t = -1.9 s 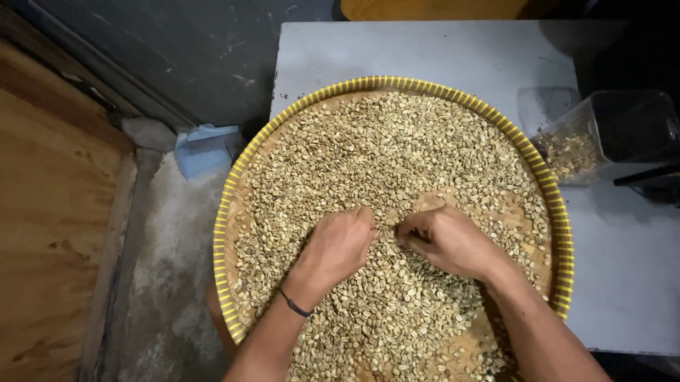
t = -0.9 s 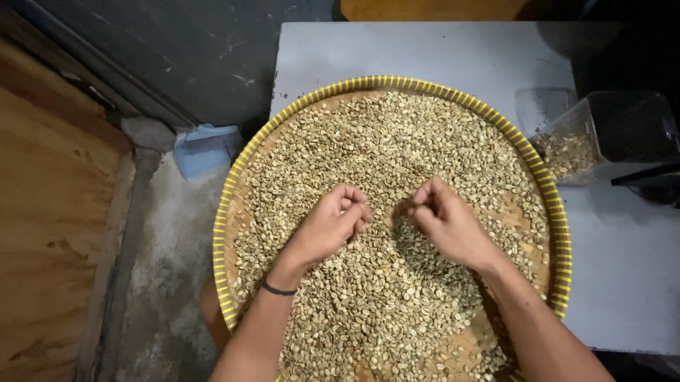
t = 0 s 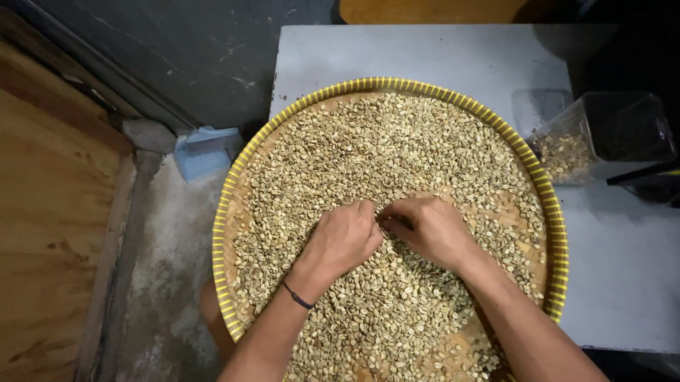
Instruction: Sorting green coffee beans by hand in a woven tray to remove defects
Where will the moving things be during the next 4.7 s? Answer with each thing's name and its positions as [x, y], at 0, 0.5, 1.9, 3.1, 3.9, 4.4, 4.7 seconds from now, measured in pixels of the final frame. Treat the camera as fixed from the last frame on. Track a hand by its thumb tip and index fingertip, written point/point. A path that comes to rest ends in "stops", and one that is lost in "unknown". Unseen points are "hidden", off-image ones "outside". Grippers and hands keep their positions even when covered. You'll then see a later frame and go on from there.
left hand: [375, 230]/[367, 229] [351, 198]/[360, 205] [359, 220]/[361, 220] [362, 228]/[370, 224] [368, 230]/[366, 229] [364, 216]/[362, 223] [350, 199]/[355, 206]
right hand: [391, 223]/[382, 219] [380, 259]/[375, 249] [412, 208]/[408, 209] [400, 234]/[388, 226] [399, 240]/[394, 237] [380, 249]/[376, 251] [393, 239]/[391, 244]

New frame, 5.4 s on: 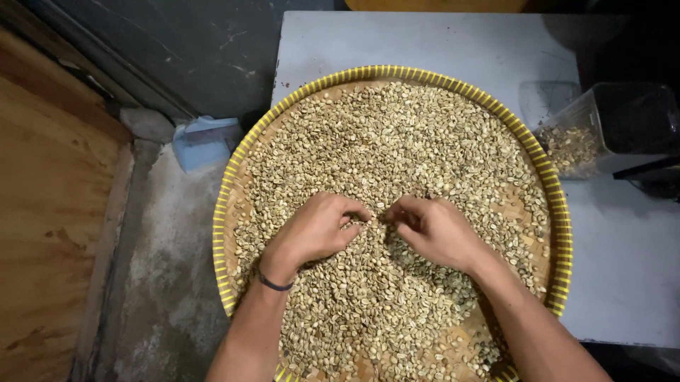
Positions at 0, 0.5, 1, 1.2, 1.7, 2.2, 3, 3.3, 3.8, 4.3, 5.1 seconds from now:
left hand: [357, 225]/[369, 216] [361, 222]/[366, 224] [343, 184]/[348, 189] [349, 186]/[360, 195] [356, 196]/[359, 208] [370, 236]/[374, 228] [373, 232]/[376, 231] [376, 231]/[373, 231] [351, 181]/[355, 190] [373, 233]/[380, 228] [350, 183]/[358, 198]
right hand: [402, 232]/[392, 233] [391, 236]/[385, 232] [426, 204]/[419, 200] [390, 228]/[378, 232] [365, 237]/[366, 233] [433, 195]/[419, 193] [416, 217]/[409, 215] [425, 210]/[415, 203] [399, 221]/[393, 217] [425, 198]/[411, 207] [412, 219]/[408, 222]

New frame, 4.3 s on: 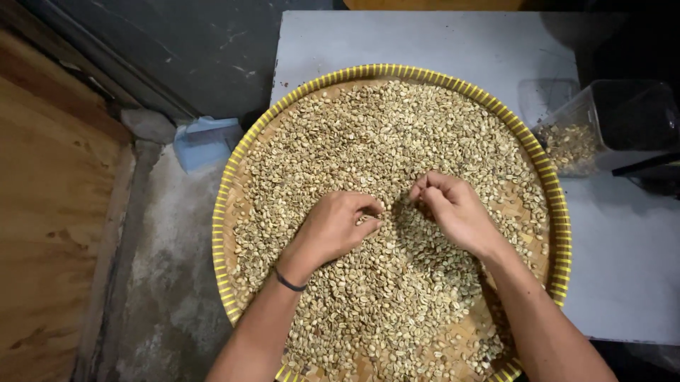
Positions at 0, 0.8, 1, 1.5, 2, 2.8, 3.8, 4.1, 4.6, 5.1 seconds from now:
left hand: [371, 231]/[378, 226] [348, 180]/[356, 195] [362, 225]/[366, 231] [356, 214]/[357, 220] [345, 189]/[351, 200] [363, 227]/[371, 220] [369, 259]/[370, 259] [374, 234]/[379, 230] [388, 242]/[388, 231] [392, 235]/[391, 231]
right hand: [423, 195]/[409, 204] [410, 217]/[406, 220] [423, 209]/[415, 211] [383, 234]/[371, 229] [374, 242]/[365, 236] [406, 247]/[400, 258] [446, 252]/[430, 256] [425, 246]/[414, 243] [415, 260]/[416, 252] [451, 208]/[431, 213]

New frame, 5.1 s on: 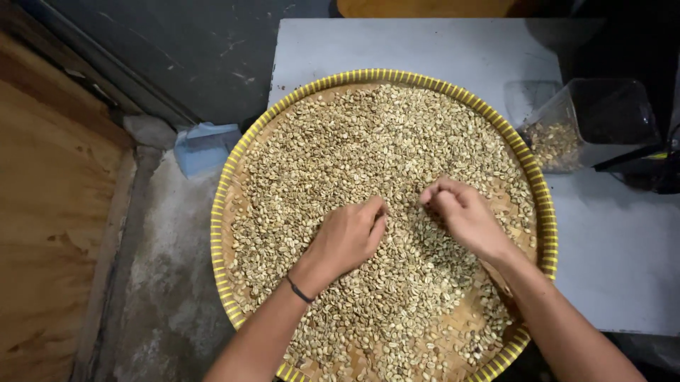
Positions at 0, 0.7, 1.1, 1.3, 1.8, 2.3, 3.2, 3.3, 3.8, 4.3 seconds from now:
handful of defective coffee beans: hidden hidden hidden hidden [363, 191] hidden hidden hidden [436, 183] hidden
left hand: [383, 227]/[382, 224] [388, 211]/[387, 213] [389, 215]/[386, 218] [393, 218]/[385, 214] [369, 164]/[371, 177] [375, 176]/[382, 179] [371, 192]/[371, 189] [367, 185]/[370, 182] [386, 205]/[390, 204] [355, 186]/[363, 181]
right hand: [438, 200]/[419, 206] [448, 191]/[447, 192] [421, 200]/[416, 193] [420, 202]/[418, 194] [433, 184]/[429, 186] [406, 196]/[401, 193] [404, 185]/[400, 180] [404, 184]/[402, 183] [429, 162]/[424, 170] [405, 200]/[402, 199]

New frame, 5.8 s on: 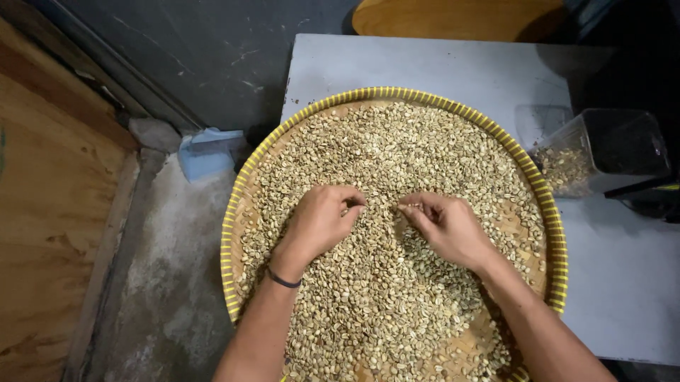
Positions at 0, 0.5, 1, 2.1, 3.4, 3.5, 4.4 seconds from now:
pile of green coffee beans: [389, 237] [389, 236] [389, 236] [393, 238] [353, 272] [364, 263] [418, 243]
left hand: [356, 213]/[366, 209] [369, 219]/[371, 221] [361, 190]/[364, 200] [460, 238]/[464, 225] [413, 278]/[407, 232] [418, 273]/[414, 227] [388, 217]/[384, 185]
right hand: [408, 218]/[400, 212] [407, 211]/[399, 200] [398, 223]/[394, 221] [454, 238]/[457, 197] [527, 181]/[511, 163] [507, 197]/[491, 182] [443, 265]/[412, 248]

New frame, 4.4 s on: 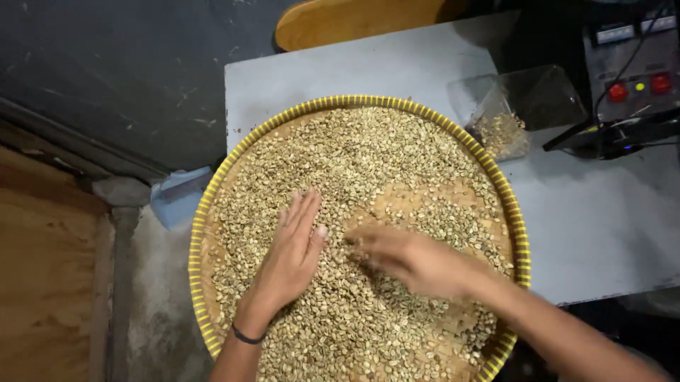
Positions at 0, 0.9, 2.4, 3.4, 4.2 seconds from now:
pile of green coffee beans: [353, 244] [357, 244] [354, 236] [348, 233] [345, 231]
left hand: [321, 226]/[316, 195] [343, 211]/[351, 200] [340, 207]/[342, 203] [325, 205]/[329, 186] [333, 215]/[343, 199]
right hand: [380, 259]/[351, 250] [383, 228]/[385, 221] [385, 176]/[370, 183] [366, 218]/[361, 219] [369, 179]/[356, 167]

